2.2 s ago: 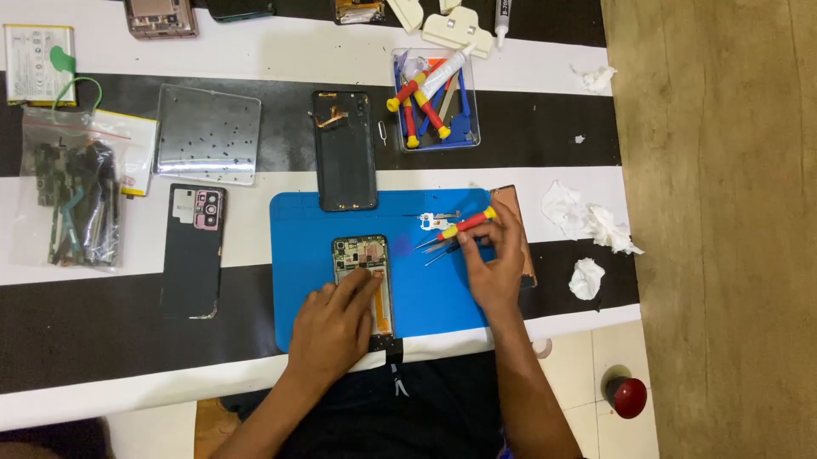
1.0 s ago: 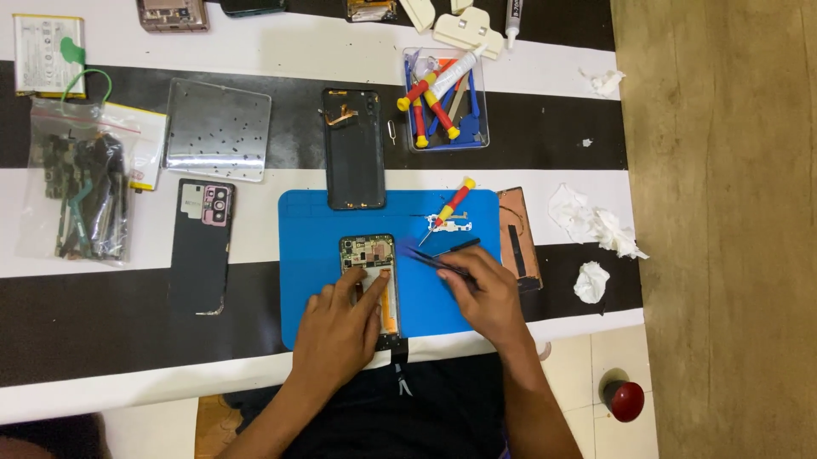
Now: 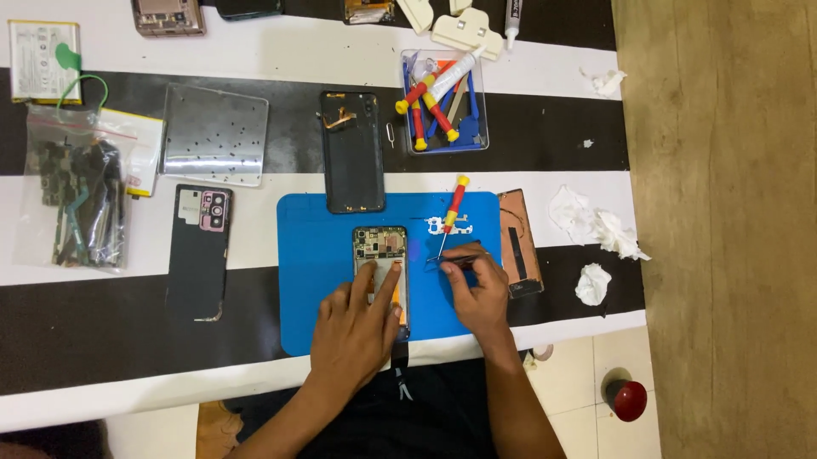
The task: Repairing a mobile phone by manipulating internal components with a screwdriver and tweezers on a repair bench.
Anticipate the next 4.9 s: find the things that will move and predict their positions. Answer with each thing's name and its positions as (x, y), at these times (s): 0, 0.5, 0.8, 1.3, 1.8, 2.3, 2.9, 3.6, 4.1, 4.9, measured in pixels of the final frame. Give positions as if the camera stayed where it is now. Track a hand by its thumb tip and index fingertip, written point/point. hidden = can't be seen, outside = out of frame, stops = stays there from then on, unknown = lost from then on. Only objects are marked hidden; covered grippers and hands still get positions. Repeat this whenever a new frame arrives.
metal tweezers: (457, 259) (439, 286) (426, 287) (424, 289) (424, 290) (422, 294) (420, 294) (454, 273) (455, 250) (449, 252)
right hand: (445, 265)/(448, 259) (418, 282)/(426, 272) (410, 287)/(419, 280) (411, 289)/(423, 288) (411, 289)/(421, 285) (406, 288)/(413, 281) (405, 289)/(412, 282) (437, 269)/(442, 259) (435, 253)/(446, 242) (434, 251)/(447, 245)

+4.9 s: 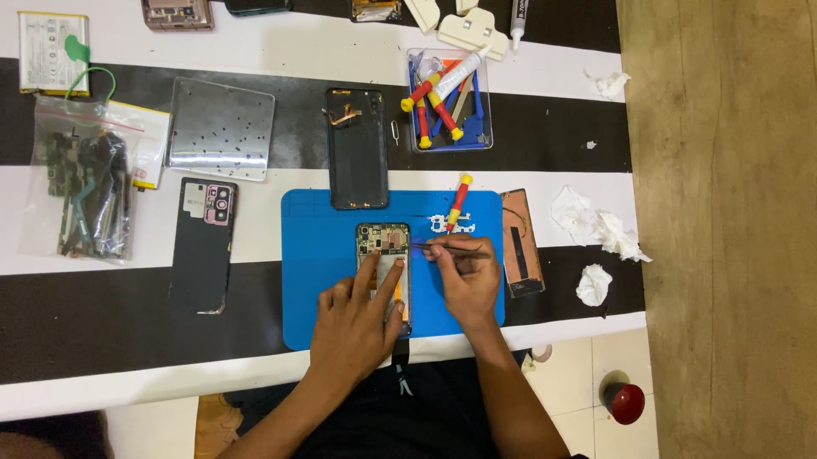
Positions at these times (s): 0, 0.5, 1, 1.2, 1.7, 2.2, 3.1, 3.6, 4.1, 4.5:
metal tweezers: (451, 250) (449, 245) (419, 214) (420, 216) (406, 267) (395, 285) (387, 285) (395, 280) (441, 213) (411, 208)
left hand: (400, 306)/(398, 263) (399, 306)/(397, 263) (399, 307)/(398, 265) (398, 303)/(401, 264) (399, 306)/(395, 276) (399, 305)/(389, 286) (393, 303)/(382, 308) (400, 306)/(387, 276) (401, 305)/(399, 262) (402, 305)/(399, 262)
right hand: (436, 249)/(448, 243) (432, 247)/(444, 239) (400, 215)/(420, 199) (403, 218)/(423, 202) (384, 265)/(407, 260) (367, 277)/(389, 286) (370, 275)/(384, 297) (378, 283)/(390, 282) (423, 218)/(447, 198) (396, 216)/(415, 193)

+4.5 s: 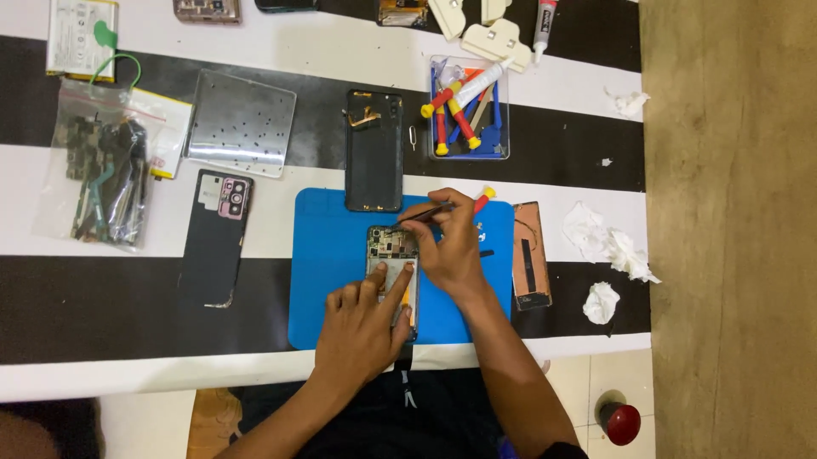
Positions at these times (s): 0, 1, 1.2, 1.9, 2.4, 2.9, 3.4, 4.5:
metal tweezers: (424, 214) (420, 207) (419, 214) (405, 267) (414, 259) (416, 203) (412, 193) (449, 217)
right hand: (408, 221)/(430, 199) (405, 216)/(424, 197) (398, 222)/(416, 203) (386, 261)/(399, 260) (395, 258)/(411, 252) (401, 210)/(411, 193) (400, 198)/(404, 176) (438, 219)/(441, 212)

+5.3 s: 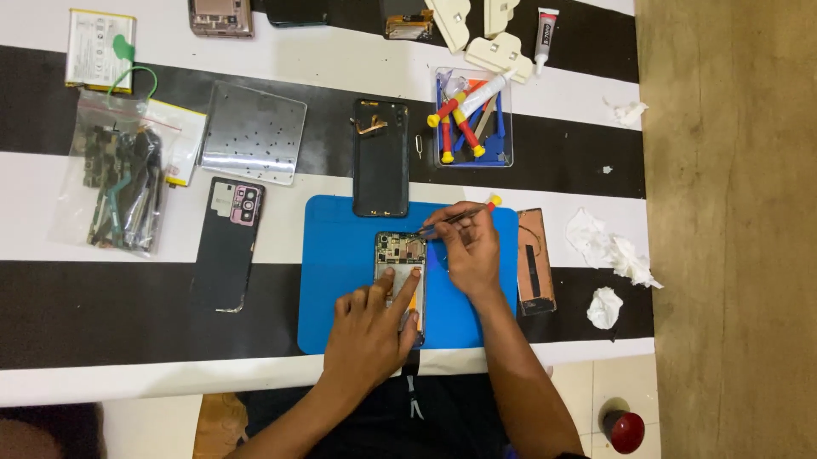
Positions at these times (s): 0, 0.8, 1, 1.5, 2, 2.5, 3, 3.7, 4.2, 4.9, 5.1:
metal tweezers: (449, 221) (466, 232) (466, 235) (462, 271) (425, 291) (409, 288) (407, 290) (436, 302) (453, 299) (451, 298) (443, 294)
left hand: (414, 316)/(416, 272) (414, 316)/(417, 272) (414, 316)/(416, 272) (414, 316)/(416, 271) (414, 316)/(410, 286) (414, 316)/(405, 287) (410, 316)/(399, 303) (414, 314)/(414, 276) stops
right hand: (440, 221)/(446, 214) (458, 233)/(468, 225) (459, 235)/(478, 211) (445, 274)/(470, 270) (410, 294)/(424, 294) (397, 296)/(409, 292) (394, 297)/(406, 295) (421, 300)/(413, 297) (435, 296)/(455, 301) (435, 300)/(455, 311) (435, 303)/(432, 308)

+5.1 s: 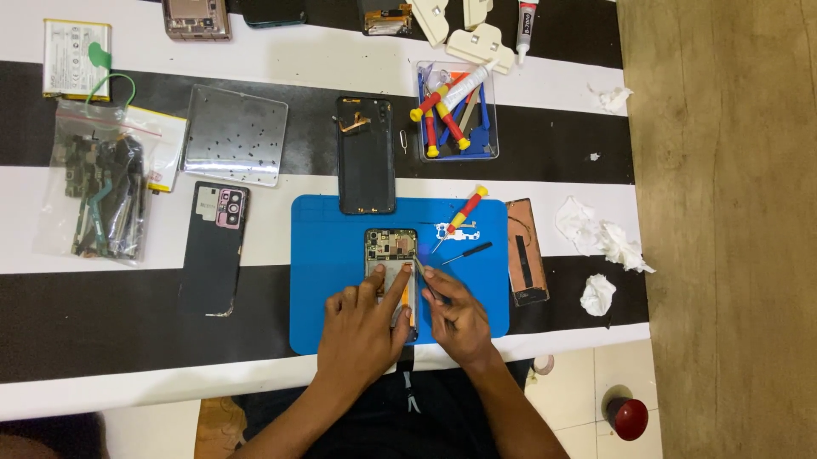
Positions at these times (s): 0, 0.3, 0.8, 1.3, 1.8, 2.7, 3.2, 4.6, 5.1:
red and yellow screwdriver: (461, 215) (461, 215) (461, 215) (461, 215) (461, 215) (461, 215) (461, 215) (465, 241) (448, 246)
metal tweezers: (433, 288) (454, 286) (467, 224) (470, 191) (469, 185) (477, 204) (486, 218) stops
right hand: (425, 297)/(423, 303) (441, 289)/(461, 288) (459, 237)/(488, 217) (456, 238)/(488, 212) (456, 239)/(488, 213) (511, 236)/(525, 216) (489, 256)/(484, 255) (464, 246)/(481, 226) (435, 252)/(468, 233)

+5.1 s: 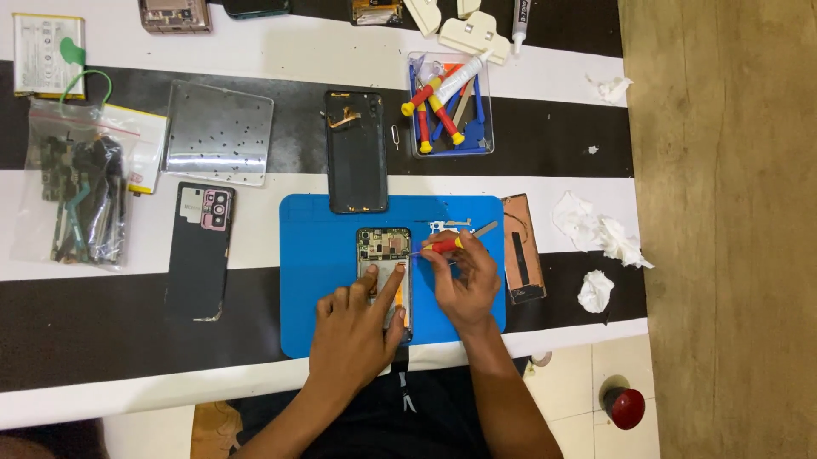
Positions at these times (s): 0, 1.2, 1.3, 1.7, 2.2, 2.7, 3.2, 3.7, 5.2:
right hand: (429, 253)/(462, 234) (428, 263)/(462, 253) (429, 263)/(462, 249) (428, 263)/(464, 247) (428, 259)/(445, 249) (430, 248)/(450, 236) (426, 255)/(445, 243) (434, 251)/(432, 252) (433, 247)/(452, 237)

